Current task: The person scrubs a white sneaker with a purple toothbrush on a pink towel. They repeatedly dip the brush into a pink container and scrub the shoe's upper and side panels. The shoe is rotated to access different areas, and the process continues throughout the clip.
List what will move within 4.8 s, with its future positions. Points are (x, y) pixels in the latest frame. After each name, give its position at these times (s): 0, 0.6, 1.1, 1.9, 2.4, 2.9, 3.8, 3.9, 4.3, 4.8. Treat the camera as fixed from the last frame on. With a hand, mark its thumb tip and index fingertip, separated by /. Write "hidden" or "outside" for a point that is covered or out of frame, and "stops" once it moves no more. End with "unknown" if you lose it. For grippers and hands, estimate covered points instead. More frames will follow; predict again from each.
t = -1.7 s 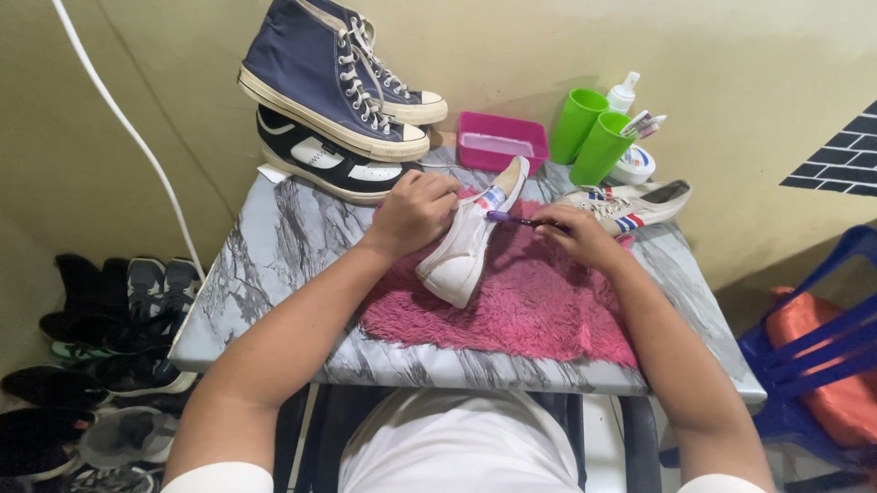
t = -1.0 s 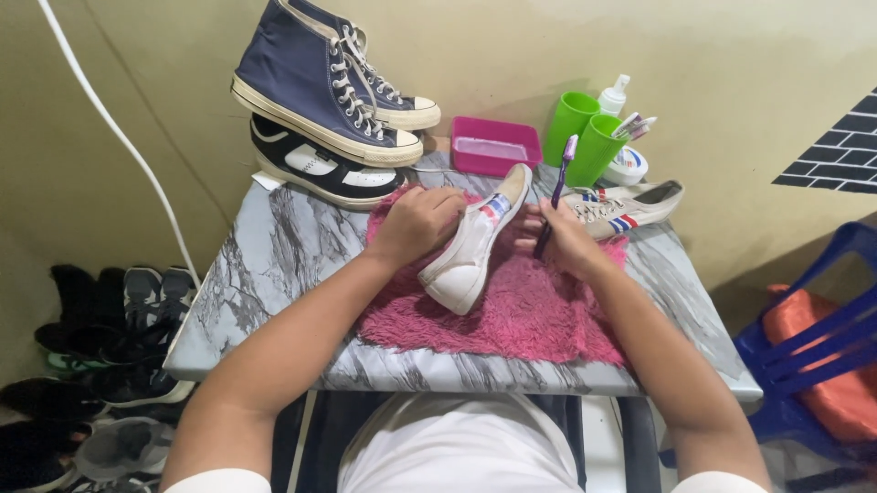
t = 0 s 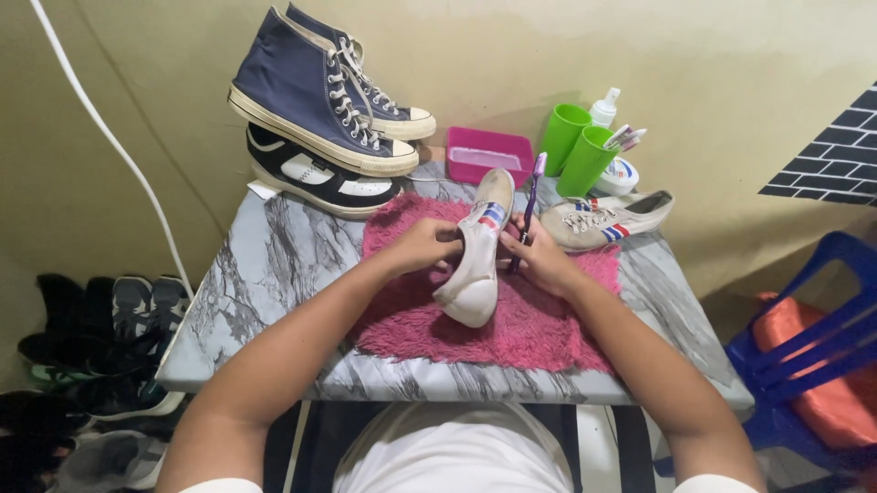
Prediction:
white sneaker with red and blue stripes: (480, 248) (496, 239) (487, 250) (479, 259) stops
purple toothbrush: (528, 211) (524, 185) (524, 196) (536, 161) (511, 155) (516, 149) (524, 242) (519, 255) (512, 255) (504, 265)
left hand: (476, 247)/(472, 244) (479, 235)/(472, 247) (477, 242)/(471, 245) (459, 238)/(452, 241) (457, 241)/(450, 244) (456, 237)/(446, 243) stops
right hand: (495, 232)/(511, 222) (495, 206)/(517, 209) (491, 229)/(515, 223) (533, 190)/(526, 195) (518, 157)/(519, 161) (519, 161)/(524, 159) (525, 239)/(526, 239) (519, 250)/(521, 251) (508, 246)/(520, 249) (496, 258)/(509, 259)

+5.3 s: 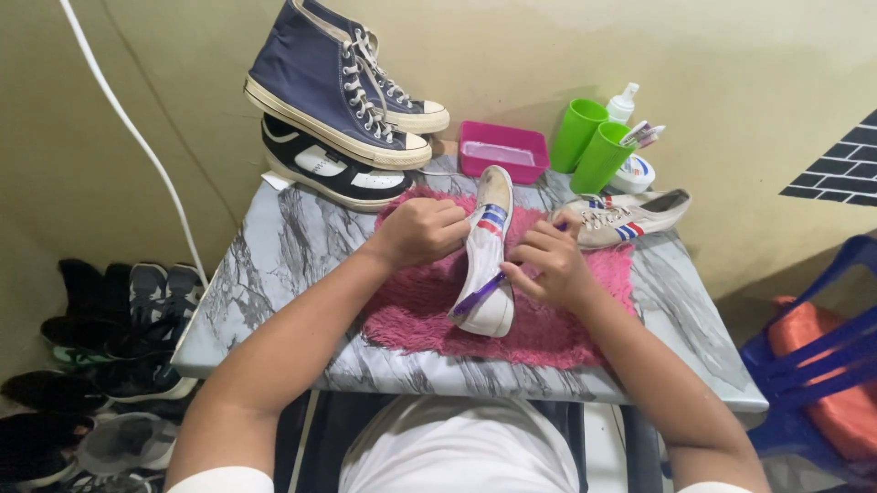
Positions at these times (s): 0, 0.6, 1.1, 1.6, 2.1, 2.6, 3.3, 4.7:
purple toothbrush: (507, 273) (517, 264) (521, 257) (529, 231) (566, 152) (531, 147) (541, 149) (527, 177)
right hand: (503, 264)/(515, 266) (511, 257)/(527, 255) (513, 253)/(527, 254) (526, 222)/(538, 231) (581, 164)/(575, 161) (540, 147)/(537, 154) (544, 162)/(548, 157) (519, 214)/(518, 197)

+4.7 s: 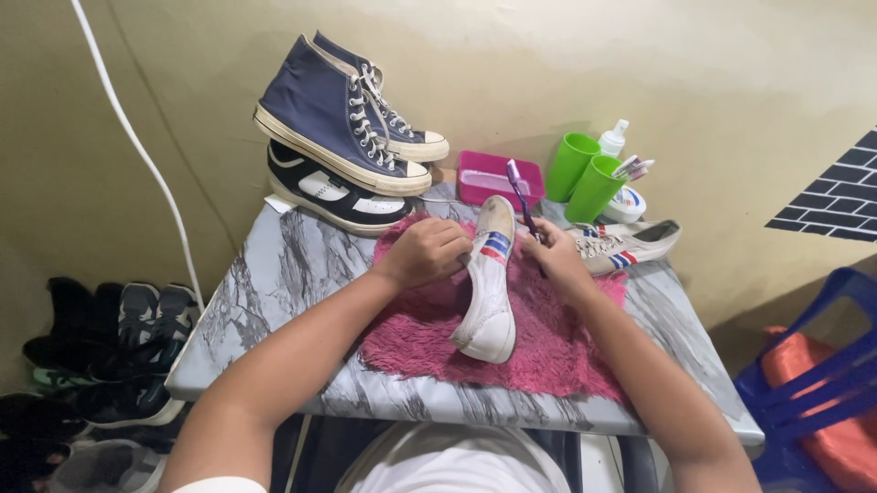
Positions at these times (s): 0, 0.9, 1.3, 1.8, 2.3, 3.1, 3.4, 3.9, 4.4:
purple toothbrush: (525, 207) (523, 208) (540, 203) (540, 233) (540, 235) (540, 232) (542, 229) (536, 224) (531, 237)
left hand: (468, 249)/(466, 250) (478, 234)/(488, 226) (470, 230)/(479, 229) (465, 231)/(470, 233) (464, 232)/(468, 234) (466, 227)/(475, 228) (463, 228)/(476, 227) (466, 229)/(476, 228) (468, 234)/(466, 236)
right hand: (517, 242)/(515, 226) (506, 242)/(514, 225) (549, 225)/(543, 207) (555, 245)/(545, 234) (548, 248)/(543, 234) (550, 245)/(544, 232) (550, 244)/(544, 230) (543, 240)/(539, 225) (551, 258)/(539, 242)

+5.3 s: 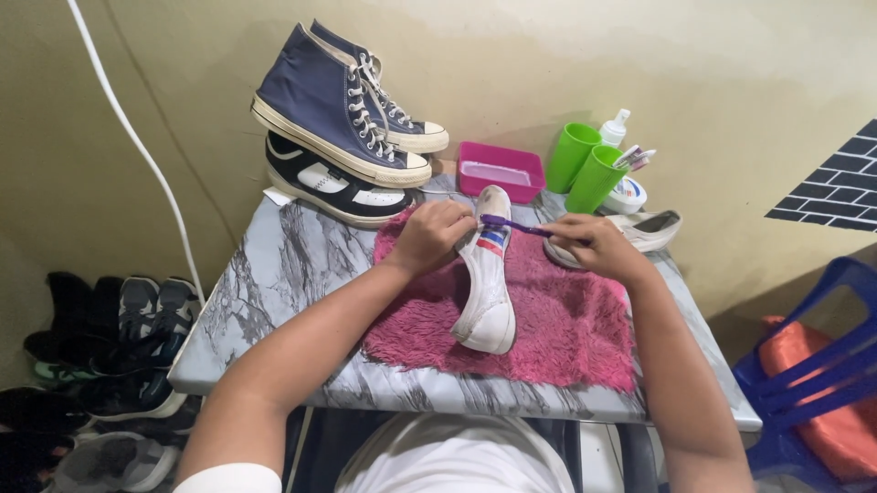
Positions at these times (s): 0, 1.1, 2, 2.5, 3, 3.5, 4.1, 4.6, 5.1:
white sneaker with red and blue stripes: (486, 270) (484, 268) (479, 268) (481, 268) (481, 268) (488, 268) (490, 271) (481, 266) (491, 205)
purple toothbrush: (533, 230) (546, 225) (530, 178) (531, 161) (535, 215) (535, 225) (537, 227) (558, 217) (611, 196)
left hand: (467, 222)/(473, 227) (465, 220)/(471, 225) (462, 223)/(464, 228) (464, 223)/(465, 227) (472, 239)/(470, 223) (453, 224)/(468, 197) (489, 207)/(509, 188) (463, 186)/(478, 172) (414, 189)/(411, 172)
right hand: (549, 243)/(537, 230) (553, 238)/(545, 224) (529, 181)/(538, 180) (529, 174)/(526, 171) (514, 223)/(513, 229) (505, 239)/(517, 241) (505, 239)/(517, 240) (543, 224)/(534, 237) (591, 192)/(587, 203)

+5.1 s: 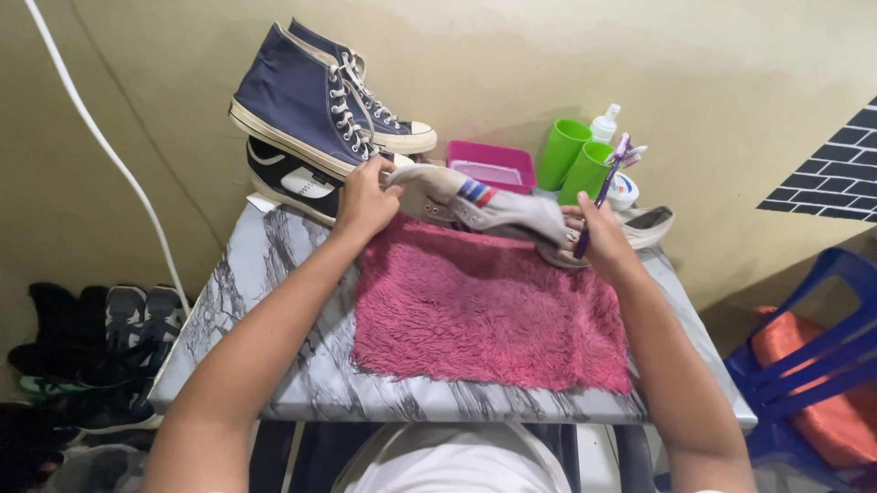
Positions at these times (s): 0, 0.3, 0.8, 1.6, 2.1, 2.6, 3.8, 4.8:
white sneaker with red and blue stripes: (480, 205) (485, 204) (500, 229) stops
purple toothbrush: (602, 194) (600, 190) (575, 184) (574, 186) (571, 179) (575, 166) (522, 230) (533, 218)
left hand: (401, 191)/(397, 174) (421, 210)/(410, 201) (468, 288)/(439, 262) (471, 304)/(456, 285) (465, 297)/(463, 272) (467, 297)/(468, 276) (471, 298)/(472, 280) (475, 304)/(478, 285)
right hand: (581, 191)/(577, 202) (559, 191)/(577, 199) (523, 199)/(546, 199) (523, 221)/(546, 204) (526, 212)/(546, 197) (540, 204)/(556, 199) (524, 235)/(518, 226) (539, 226)/(534, 213)

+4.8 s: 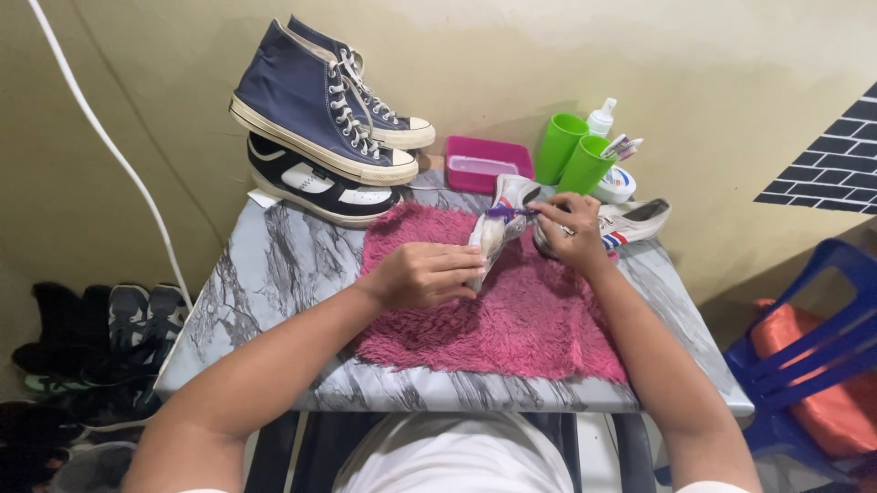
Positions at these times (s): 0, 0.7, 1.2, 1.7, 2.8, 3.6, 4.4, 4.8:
purple toothbrush: (532, 211) (532, 203) (525, 215) (530, 227) (515, 163) (512, 148) (535, 161) (546, 192)
right hand: (538, 219)/(533, 207) (541, 212)/(539, 199) (533, 219)/(528, 213) (526, 236)/(521, 225) (527, 161)/(523, 161) (516, 167)/(520, 177) (542, 189)/(543, 189) (558, 203)/(553, 215)

